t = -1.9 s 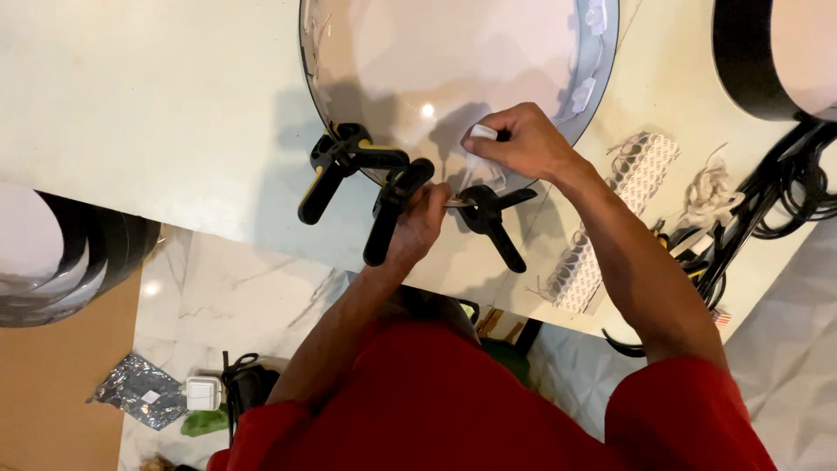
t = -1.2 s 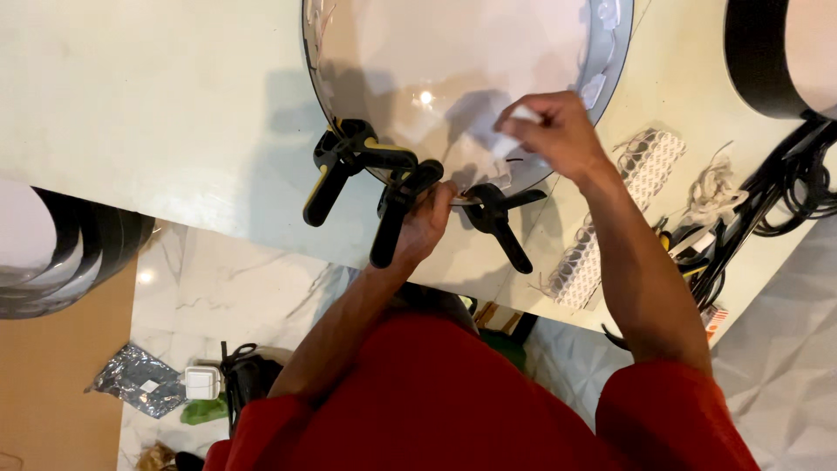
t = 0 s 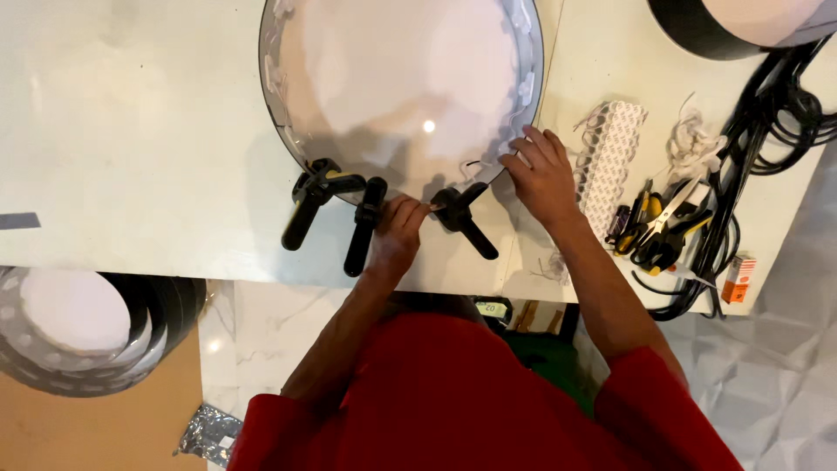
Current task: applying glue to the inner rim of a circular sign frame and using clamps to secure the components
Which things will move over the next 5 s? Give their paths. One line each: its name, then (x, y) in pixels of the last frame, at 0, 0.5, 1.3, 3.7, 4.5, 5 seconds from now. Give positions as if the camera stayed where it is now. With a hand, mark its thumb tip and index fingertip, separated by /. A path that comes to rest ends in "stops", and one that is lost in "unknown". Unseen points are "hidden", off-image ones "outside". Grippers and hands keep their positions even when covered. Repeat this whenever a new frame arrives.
circular sign frame: (402, 72) (411, 84) (407, 78) (429, 120) (409, 98) (409, 98)
black and yellow spring clamp: hidden hidden hidden outside (459, 238) (463, 282)
left hand: (425, 207)/(428, 208) (327, 191)/(330, 194) (410, 215)/(414, 193) (432, 233)/(377, 212) (473, 270)/(442, 203) (470, 310)/(460, 232)
right hand: (506, 158)/(503, 158) (432, 217)/(432, 218) (420, 220)/(422, 219) outside (474, 278)/(481, 276) (465, 344)/(489, 238)

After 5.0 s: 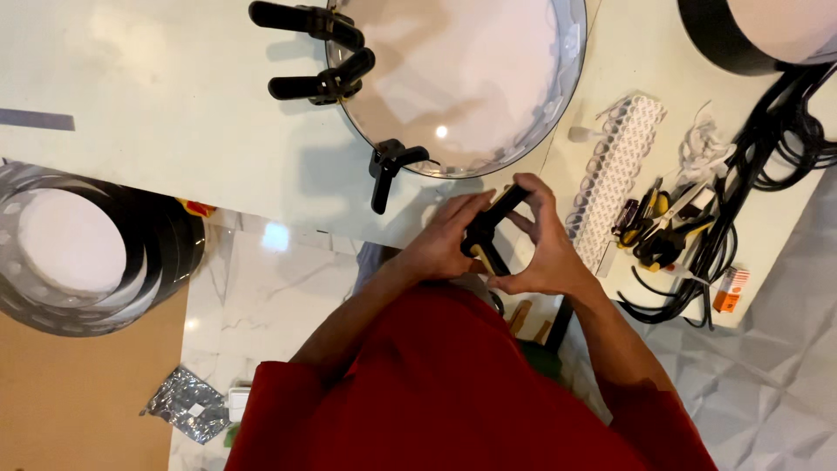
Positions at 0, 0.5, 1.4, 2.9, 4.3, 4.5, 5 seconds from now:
black and yellow spring clamp: (484, 232) (475, 186) (458, 183) (538, 147) (477, 57) stops
left hand: (484, 268)/(486, 188) (411, 164)/(408, 170) (422, 175)/(423, 150) (434, 172)/(435, 170) (422, 170)/(411, 144) (429, 164)/(423, 144) (425, 163)/(413, 137)
right hand: (482, 284)/(519, 183) (472, 237)/(510, 187) (460, 240)/(497, 192) (535, 228)/(618, 112) (436, 172)/(430, 171) (438, 173)/(433, 175) (431, 175)/(429, 175)

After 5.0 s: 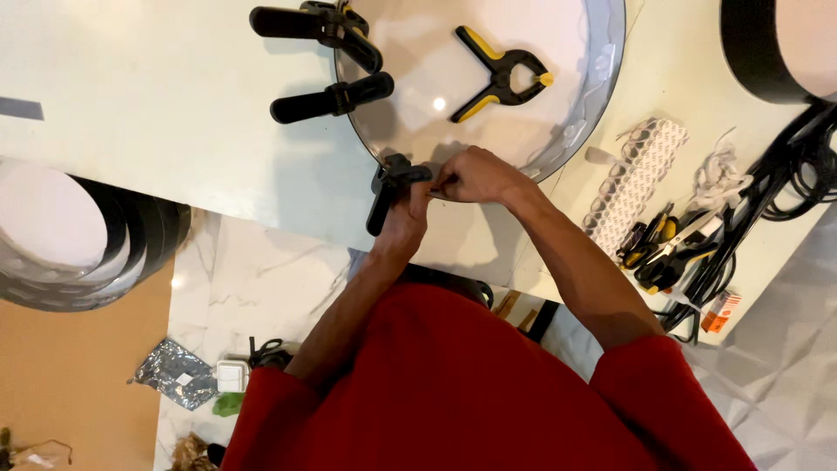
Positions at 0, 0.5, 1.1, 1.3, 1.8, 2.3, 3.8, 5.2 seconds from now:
black and yellow spring clamp: (502, 76) (502, 76) (507, 69) (504, 65) (514, 69) (477, 221) (464, 206) (467, 202)
left hand: (435, 185)/(426, 162) (429, 197)/(434, 192) (421, 194)/(437, 189) (421, 193)/(438, 188) (428, 189)/(440, 186) (437, 193)/(439, 193) (432, 190)/(438, 175) (430, 187)/(437, 175)
right hand: (439, 192)/(436, 189) (439, 189)/(433, 183) (456, 146)/(449, 40) (456, 140)/(434, 42) (476, 145)/(453, 32) (470, 278)/(512, 224) (459, 276)/(505, 180) (586, 151)/(604, 158)

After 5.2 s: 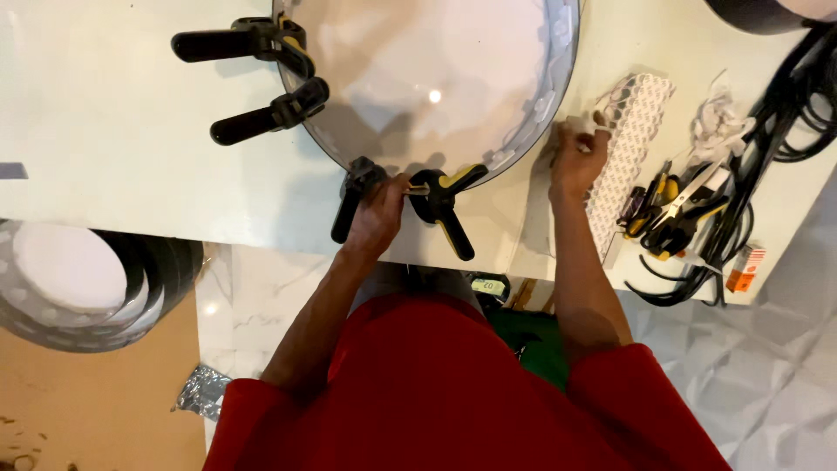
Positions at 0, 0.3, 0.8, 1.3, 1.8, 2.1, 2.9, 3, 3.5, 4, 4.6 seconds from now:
circular sign frame: (426, 55) (433, 55) (430, 52) (430, 55) (433, 58) (434, 60) (436, 61) (438, 61) (435, 64) (436, 62) (460, 56)
small white glue bottle: (581, 126) (587, 126) (463, 111) (425, 133) (423, 142) (425, 138) (430, 137) (429, 135) (496, 97) (583, 94) (525, 174)
left hand: (404, 188)/(408, 175) (407, 190)/(411, 175) (397, 206)/(404, 185) (392, 212)/(401, 192) (395, 212)/(403, 193) (396, 213)/(404, 193) (398, 213)/(406, 194) (398, 214)/(406, 194) (388, 225)/(395, 202) (403, 185)/(396, 184) (341, 121)/(336, 97)
right hand: (565, 125)/(587, 129) (574, 130)/(580, 108) (460, 114)/(447, 109) (426, 143)/(419, 140) (425, 153)/(415, 147) (423, 150)/(414, 142) (431, 149)/(421, 142) (433, 149)/(423, 141) (495, 101)/(483, 96) (567, 98)/(569, 89) (514, 178)/(524, 174)

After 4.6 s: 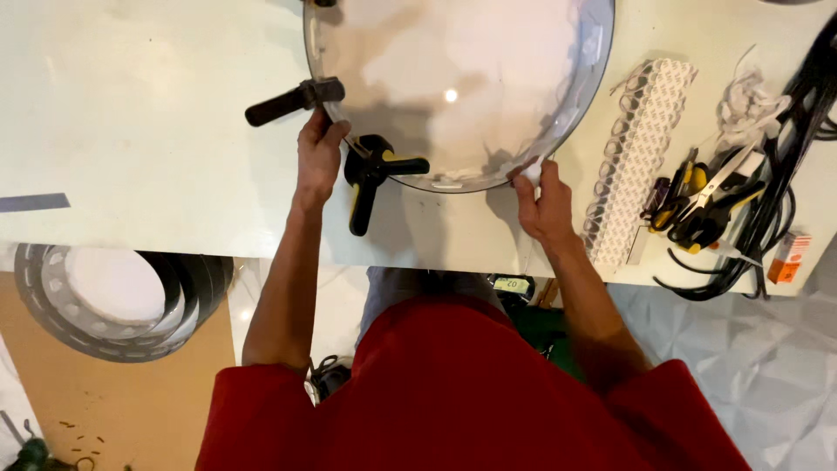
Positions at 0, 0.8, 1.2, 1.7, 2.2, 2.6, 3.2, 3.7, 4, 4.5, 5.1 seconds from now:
small white glue bottle: (531, 171) (533, 176) (627, 138) (609, 115) hidden hidden hidden hidden hidden hidden hidden
black and yellow spring clamp: hidden hidden hidden hidden hidden hidden outside outside outside (433, 21) outside
left hand: (343, 130)/(338, 106) (347, 157)/(323, 133) (347, 181)/(321, 155) (374, 204)/(365, 184) (375, 196)/(351, 166) (395, 195)/(353, 159) (375, 174)/(345, 159) (355, 165)/(348, 162) (404, 211)/(356, 172) (390, 208)/(347, 158) outside
right hand: (519, 176)/(530, 171) (520, 179)/(526, 174) (606, 129)/(618, 129) (593, 114)/(614, 101) (691, 122)/(724, 115) outside outside unknown

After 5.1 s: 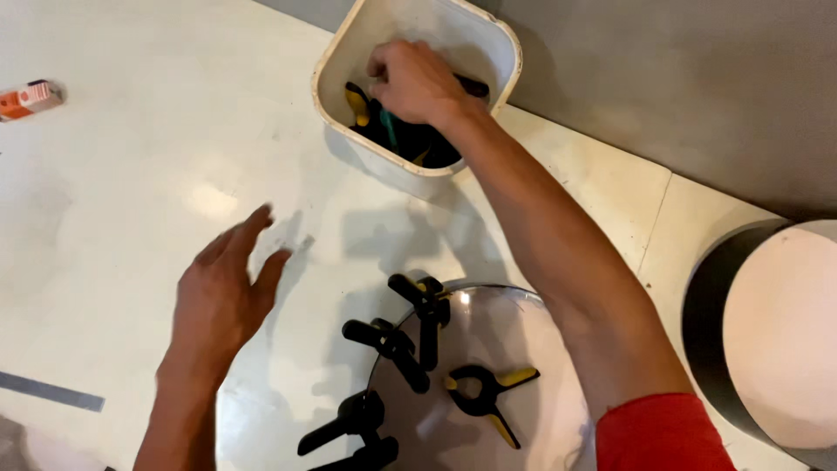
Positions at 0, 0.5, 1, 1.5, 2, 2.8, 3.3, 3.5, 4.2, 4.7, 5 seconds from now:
bunch of spring clamps: (364, 105) (365, 82) (383, 44) (368, 39) (379, 46) (337, 58) (285, 87) (270, 100) (386, 327) (518, 450) (470, 431)
black and yellow spring clamp: hidden hidden hidden hidden hidden (404, 106) (432, 111) (403, 118) (559, 323) (547, 438) (529, 437)
left hand: (282, 255)/(266, 210) (334, 101)/(360, 67) (393, 86)/(371, 62) (374, 60)/(357, 43) (385, 73)/(372, 42) (382, 113)/(339, 35) (331, 122)/(283, 55) (320, 135)/(266, 65) (415, 388)/(392, 292) outside/(512, 441) (506, 462)/(470, 421)
right hand: (376, 89)/(375, 79) (374, 78)/(371, 74) (383, 27)/(390, 26) (437, 109)/(450, 105) (426, 89)/(430, 74) (436, 20)/(420, 6) (409, 147)/(412, 140) (403, 132)/(414, 118) (625, 318)/(649, 312) (577, 441)/(583, 447) (561, 444)/(565, 449)

